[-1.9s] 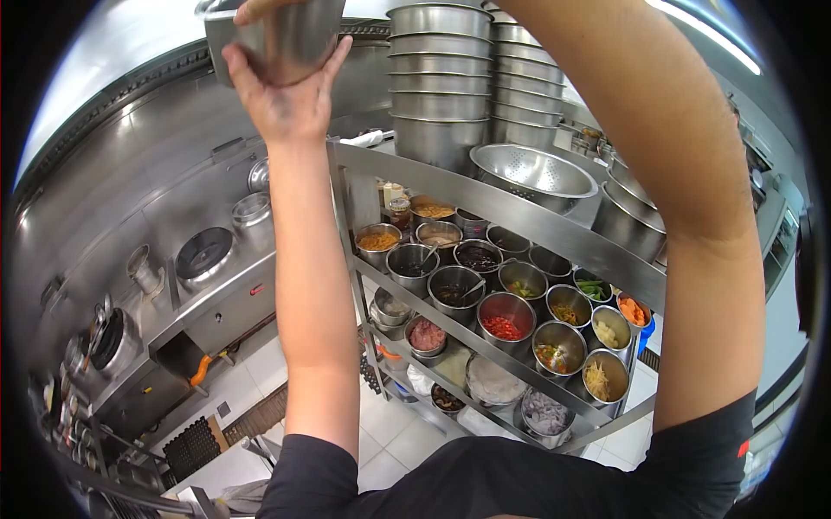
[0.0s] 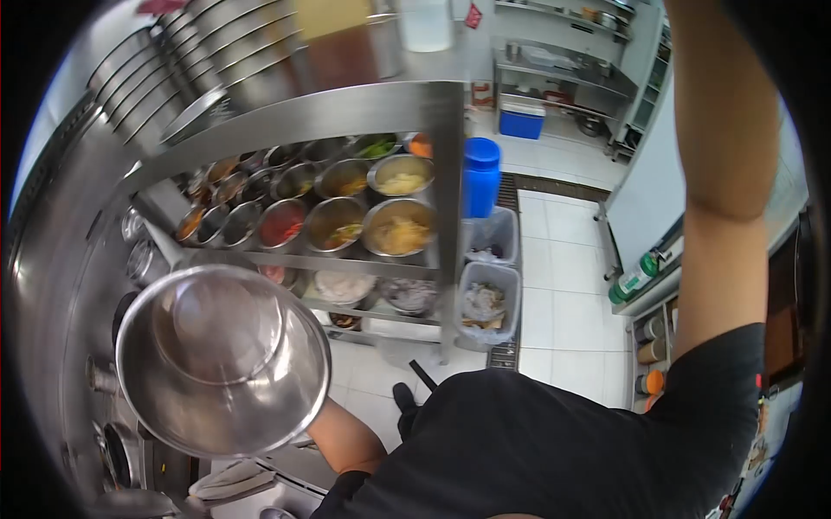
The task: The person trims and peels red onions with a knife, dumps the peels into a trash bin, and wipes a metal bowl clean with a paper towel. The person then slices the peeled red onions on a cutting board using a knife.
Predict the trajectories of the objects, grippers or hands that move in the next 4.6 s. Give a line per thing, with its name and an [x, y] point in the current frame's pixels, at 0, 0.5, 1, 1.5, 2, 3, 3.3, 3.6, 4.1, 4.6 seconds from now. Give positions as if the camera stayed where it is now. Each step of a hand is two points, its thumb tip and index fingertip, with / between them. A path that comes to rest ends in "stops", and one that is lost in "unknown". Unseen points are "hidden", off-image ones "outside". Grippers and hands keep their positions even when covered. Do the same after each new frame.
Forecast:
steel bowl: [223, 361] [553, 277] [533, 235] [502, 245] [530, 268] [540, 258] [536, 252] [518, 219] [529, 234] [512, 322]
white paper towel: hidden hidden hidden [396, 33] [396, 33] [369, 40] [389, 12] [502, 89] [506, 249] [500, 345]
left hand: [257, 330]/[270, 270] [503, 318]/[494, 285] [531, 273]/[498, 243] [510, 268]/[487, 270] [556, 279]/[546, 297] [565, 269]/[558, 286] [559, 270]/[561, 272] [528, 239]/[543, 246] [537, 260]/[549, 265] [519, 355]/[525, 355]
right hand: [189, 28]/outside [646, 256]/[618, 235] [560, 227]/[551, 198] [497, 82]/[489, 71] [401, 29]/[402, 25] [367, 47]/[359, 47] [387, 13]/[383, 15] [504, 94]/[491, 97] [527, 269]/[519, 276] [490, 331]/[482, 332]

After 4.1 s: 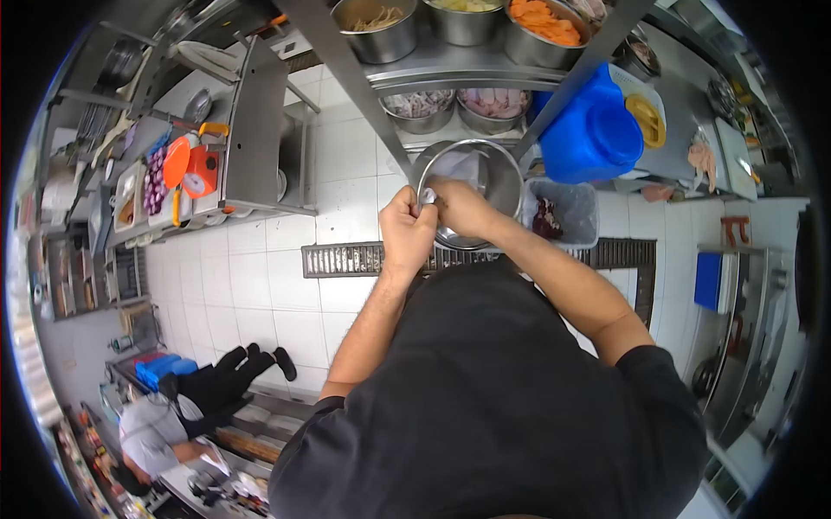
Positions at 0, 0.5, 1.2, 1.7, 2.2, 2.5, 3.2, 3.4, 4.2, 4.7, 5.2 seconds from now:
steel bowl: [467, 189] [361, 190] [333, 192] [346, 183] [359, 185] [345, 178] [339, 194] [335, 196] [363, 201] [388, 222] [311, 234]
white paper towel: [457, 171] [345, 192] [362, 173] [331, 180] [336, 153] [321, 183] [342, 164] [353, 175] [369, 179] [369, 244] [470, 222]
left hand: [428, 206]/[415, 220] [322, 207]/[320, 213] [299, 199]/[291, 210] [313, 190]/[309, 217] [322, 202]/[325, 209] [307, 200]/[308, 212] [302, 202]/[299, 215] [299, 207]/[295, 222] [329, 214]/[326, 227] [353, 234]/[345, 247] [285, 254]/[287, 267]
right hand: [433, 204]/[424, 194] [358, 176]/[357, 168] [360, 210]/[365, 207] [327, 202]/[327, 202] [350, 163]/[346, 160] [325, 201]/[326, 192] [348, 178]/[347, 172] [358, 204]/[364, 200] [372, 190]/[376, 188] [366, 250]/[363, 249] [466, 220]/[470, 217]

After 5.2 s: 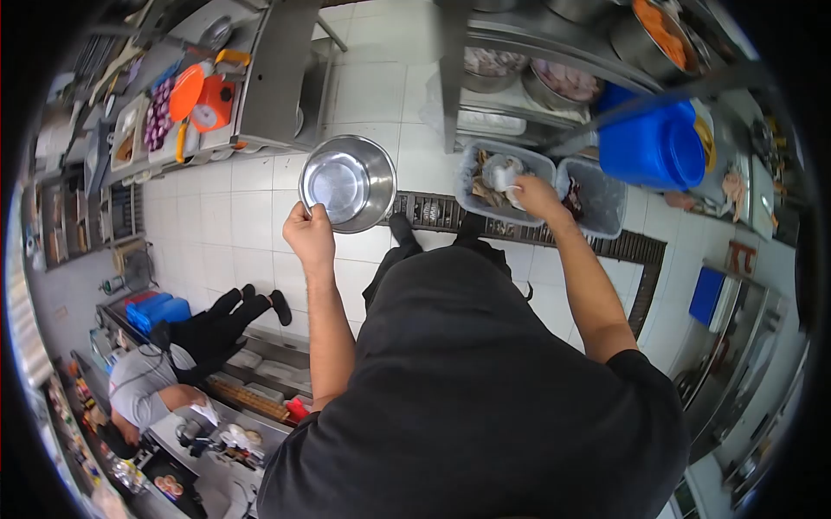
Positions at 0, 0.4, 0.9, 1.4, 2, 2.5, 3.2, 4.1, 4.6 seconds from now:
steel bowl: [348, 184] [265, 200] [186, 232] [133, 191] [148, 72] [173, 59] stops
left hand: [315, 205]/[317, 221] [244, 227]/[244, 240] [180, 256]/[181, 268] [126, 211]/[127, 218] [138, 77]/[140, 77] [159, 59]/[161, 66] [172, 123]/[175, 107] stops
right hand: [512, 193]/[515, 189] [381, 174]/[384, 167] [196, 251]/[189, 236] [134, 206]/[135, 206] [169, 133]/[177, 115] [172, 134]/[180, 122] [170, 153]/[176, 153] [155, 150]/[159, 150] [171, 136]/[177, 136]

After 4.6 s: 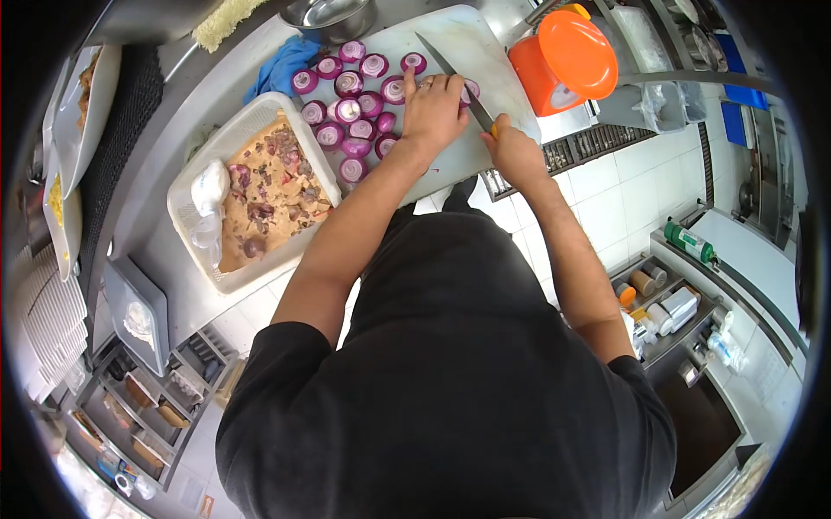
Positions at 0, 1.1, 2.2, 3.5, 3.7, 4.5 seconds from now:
left hand: [463, 111]/[458, 86] [458, 113]/[453, 92] [454, 114]/[450, 95] [468, 117]/[458, 97] [466, 118]/[461, 101] [461, 112]/[456, 104]

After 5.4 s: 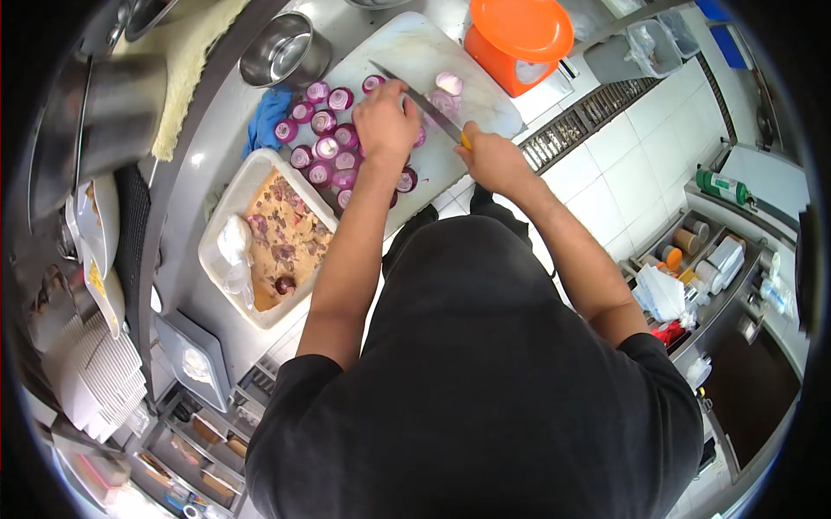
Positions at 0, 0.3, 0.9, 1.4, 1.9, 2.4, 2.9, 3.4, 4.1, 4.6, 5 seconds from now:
yellow-handled knife: [427, 109] [433, 123] [434, 127] [442, 102] [429, 103] [416, 95] [417, 98] [414, 95] [427, 89] stops
peeled red onion: [448, 90] [447, 93] [415, 84] [429, 118] [427, 114] [427, 115] [427, 115] [426, 115] [437, 112] stops
left hand: [409, 100]/[404, 90] [463, 89]/[452, 66] [432, 87]/[406, 76] [436, 124]/[423, 110] [434, 124]/[423, 106] [432, 127]/[421, 109] [430, 125]/[420, 108] [430, 127]/[419, 111] [444, 118]/[425, 99] [437, 122]/[430, 110] [435, 124]/[428, 112]
right hand: [460, 150]/[472, 140] [461, 160]/[473, 151] [452, 162]/[464, 155] [474, 147]/[488, 138] [465, 146]/[478, 136] [453, 138]/[463, 129] [453, 139]/[464, 131] [446, 141]/[456, 132] [456, 136]/[468, 124] [457, 141]/[469, 132] [457, 140]/[469, 131]

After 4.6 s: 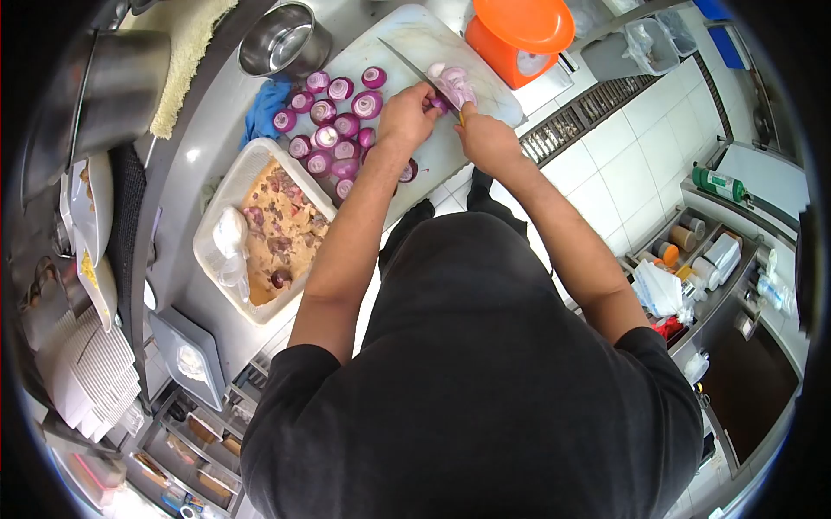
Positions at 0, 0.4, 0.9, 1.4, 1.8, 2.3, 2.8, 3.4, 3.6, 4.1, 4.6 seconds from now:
yellow-handled knife: [427, 80] [426, 81] [427, 88] [422, 83] [422, 82] [422, 83] [424, 102] [422, 90] [418, 95] [407, 84] [420, 88]
peeled red onion: [439, 101] [436, 101] [433, 100] [434, 101] [435, 100] [438, 99] [451, 88] stops
peeled red onion: [374, 78] [374, 78] [374, 78] [374, 78] [374, 78] [374, 78] [374, 77] [420, 98] [421, 97] [418, 97] [426, 104]
left hand: [438, 112]/[431, 100] [436, 113]/[429, 101] [435, 112]/[429, 102] [436, 111]/[428, 102] [435, 110]/[426, 101] [435, 112]/[429, 101] [380, 77]/[360, 68] [421, 111]/[407, 95] [420, 110]/[406, 98] [420, 110]/[406, 94] [430, 120]/[412, 95]
right hand: [458, 130]/[471, 121] [458, 129]/[471, 121] [457, 135]/[472, 126] [453, 133]/[466, 123] [452, 132]/[466, 123] [449, 132]/[463, 120] [448, 145]/[464, 138] [457, 138]/[474, 128] [455, 143]/[471, 133] [443, 131]/[456, 121] [455, 131]/[469, 119]

